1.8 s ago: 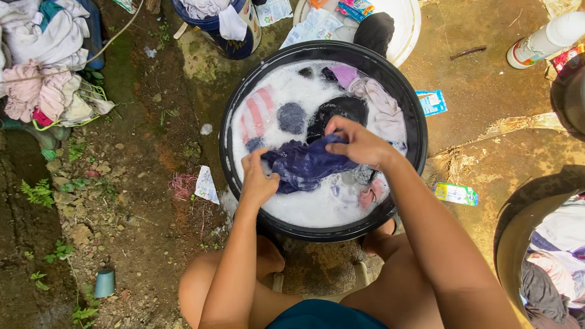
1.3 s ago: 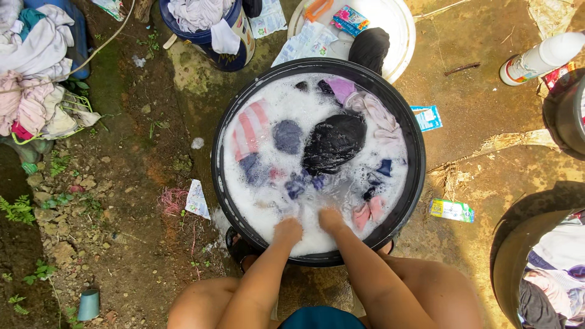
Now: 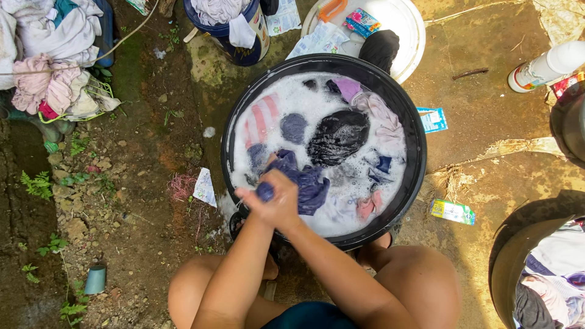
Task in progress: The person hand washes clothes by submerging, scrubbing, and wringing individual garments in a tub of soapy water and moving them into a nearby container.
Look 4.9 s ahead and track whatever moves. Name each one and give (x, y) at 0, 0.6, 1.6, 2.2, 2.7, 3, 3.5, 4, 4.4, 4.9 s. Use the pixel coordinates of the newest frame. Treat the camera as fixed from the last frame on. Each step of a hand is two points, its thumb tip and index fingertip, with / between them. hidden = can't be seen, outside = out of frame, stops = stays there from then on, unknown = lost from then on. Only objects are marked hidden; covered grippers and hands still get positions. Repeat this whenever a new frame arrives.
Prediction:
navy blue garment: (298, 183) (289, 166) (272, 169) (302, 168) (287, 167) (256, 167) (294, 179) (289, 153) (307, 159) (302, 160)
left hand: (268, 158)/(278, 158) (222, 145)/(272, 144) (253, 179)/(262, 167) (300, 172)/(310, 178) (252, 164)/(266, 165) (156, 171)/(238, 143) (299, 169)/(309, 179) (202, 136)/(256, 137) (311, 213)/(298, 211) (294, 168)/(298, 163)
right hand: (246, 192)/(260, 189) (355, 141)/(356, 145) (309, 166)/(319, 158) (300, 167)/(299, 175) (306, 143)/(308, 135) (307, 175)/(310, 168) (312, 157)/(315, 168) (362, 124)/(359, 132) (314, 211)/(323, 214) (313, 168)/(313, 162)

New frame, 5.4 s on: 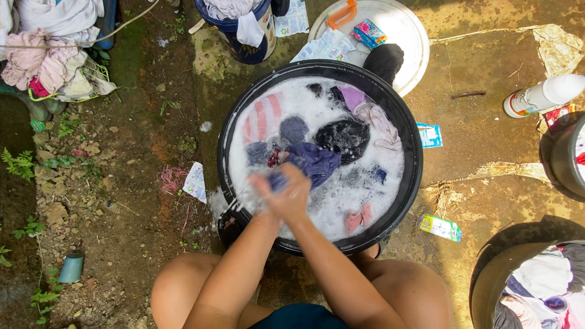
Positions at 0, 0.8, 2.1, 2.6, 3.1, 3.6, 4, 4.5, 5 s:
navy blue garment: (306, 166) (289, 157) (284, 170) (292, 162) (272, 180) (297, 160) (306, 170) (303, 165) (280, 165)
left hand: (287, 157)/(304, 162) (257, 162)/(267, 166) (206, 143)/(238, 146) (248, 145)/(287, 145) (285, 160)/(296, 169) (251, 131)/(285, 141) (303, 218)/(290, 216) (305, 193)/(297, 196) (257, 144)/(274, 146)
right hand: (262, 179)/(273, 171) (310, 148)/(323, 133) (389, 131)/(393, 147) (309, 181)/(315, 151) (280, 179)/(287, 180) (340, 146)/(348, 155) (309, 215)/(311, 226) (300, 170)/(295, 178) (300, 175)/(313, 165)

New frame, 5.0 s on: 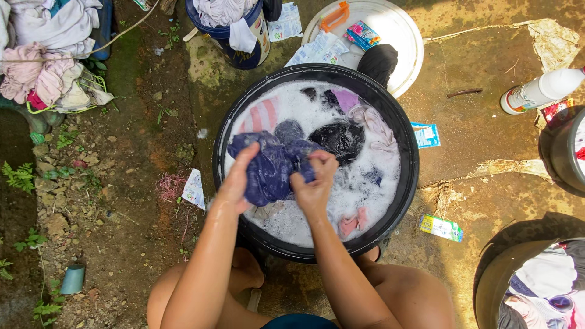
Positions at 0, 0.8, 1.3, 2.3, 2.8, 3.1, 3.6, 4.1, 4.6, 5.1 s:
navy blue garment: (272, 166) (286, 157) (267, 151) (286, 151) (253, 148) (263, 174) (287, 168) (290, 181) (291, 182) (258, 172)
left hand: (249, 147)/(266, 148) (212, 150)/(261, 149) (174, 151)/(248, 134) (231, 152)/(262, 149) (192, 138)/(242, 131) (294, 170)/(297, 177) (253, 156)/(260, 168) (295, 198)/(285, 202) (292, 201)/(284, 205) (226, 161)/(248, 153)
right hand: (293, 177)/(306, 166) (370, 113)/(369, 122) (301, 172)/(314, 163) (322, 129)/(338, 118) (291, 176)/(304, 167) (299, 149)/(300, 164) (346, 152)/(356, 148) (303, 208)/(315, 180) (302, 206)/(308, 198) (309, 172)/(316, 164)

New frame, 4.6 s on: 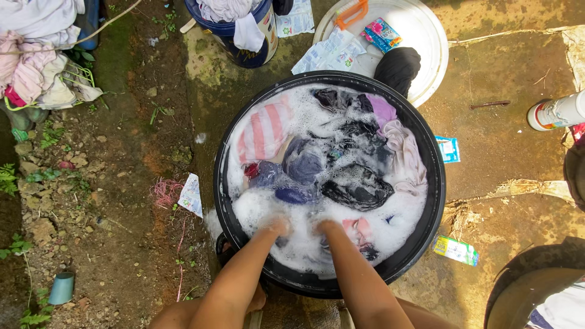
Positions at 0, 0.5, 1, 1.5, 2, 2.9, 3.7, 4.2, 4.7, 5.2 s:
navy blue garment: (294, 196) (263, 206) (295, 214) (291, 191) (253, 195) (286, 180) (301, 180) (288, 185) (280, 221) (299, 205)
left hand: (294, 216)/(286, 219) (229, 210)/(254, 198) (296, 201)/(299, 203) (217, 184)/(260, 178) (169, 191)/(243, 172) (217, 188)/(267, 175) (301, 187)/(306, 198) (229, 174)/(290, 174) (260, 190)/(279, 176) (296, 185)/(300, 195)
right hand: (305, 224)/(312, 214) (317, 200)/(326, 191) (317, 187)/(317, 198) (345, 178)/(354, 167) (300, 209)/(314, 209) (324, 206)/(348, 161) (322, 177)/(322, 184) (295, 188)/(306, 168) (243, 233)/(255, 224) (318, 198)/(320, 205)

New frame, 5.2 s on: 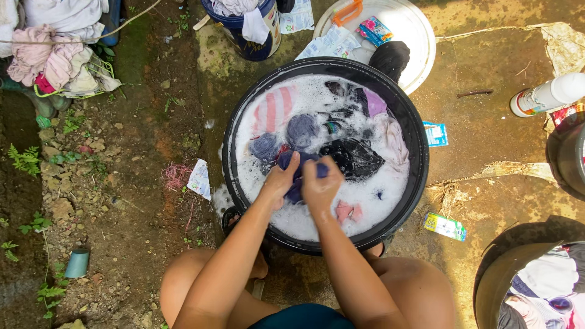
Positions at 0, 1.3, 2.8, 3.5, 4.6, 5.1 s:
navy blue garment: (298, 174) (280, 161) (290, 180) (319, 201) (362, 49) (362, 49)
left hand: (295, 159)/(299, 169) (299, 168)/(288, 175) (269, 168)/(285, 164) (338, 185)/(330, 178) (308, 172)/(312, 173) (310, 221)/(301, 219)
right hand: (314, 163)/(316, 170) (305, 189)/(306, 158) (306, 167)/(311, 169) (283, 220)/(277, 210) (441, 96)/(433, 105) (320, 226)/(323, 213)

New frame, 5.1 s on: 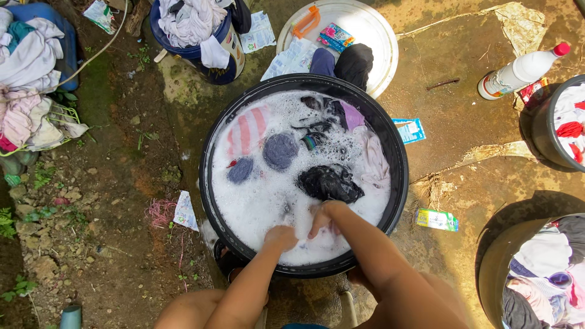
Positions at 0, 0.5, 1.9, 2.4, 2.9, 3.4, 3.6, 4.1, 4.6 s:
small pink garment: (333, 228) (302, 223) (296, 203) (273, 201) (278, 188) (271, 201) (271, 203) (281, 189) (292, 206)
left hand: (300, 230)/(292, 229) (294, 209)/(291, 201) (292, 201)/(296, 196) (261, 189)/(278, 201) (247, 179)/(241, 187) (268, 186)/(272, 179) (266, 189)/(258, 180) (290, 197)/(291, 196) (293, 207)/(293, 211)
right hand: (309, 234)/(312, 220) (313, 217)/(306, 205) (292, 171)/(287, 185) (278, 176)/(284, 187) (304, 164)/(309, 174) (291, 166)/(294, 169) (298, 161)/(302, 169) (311, 195)/(317, 197) (293, 188)/(291, 196)

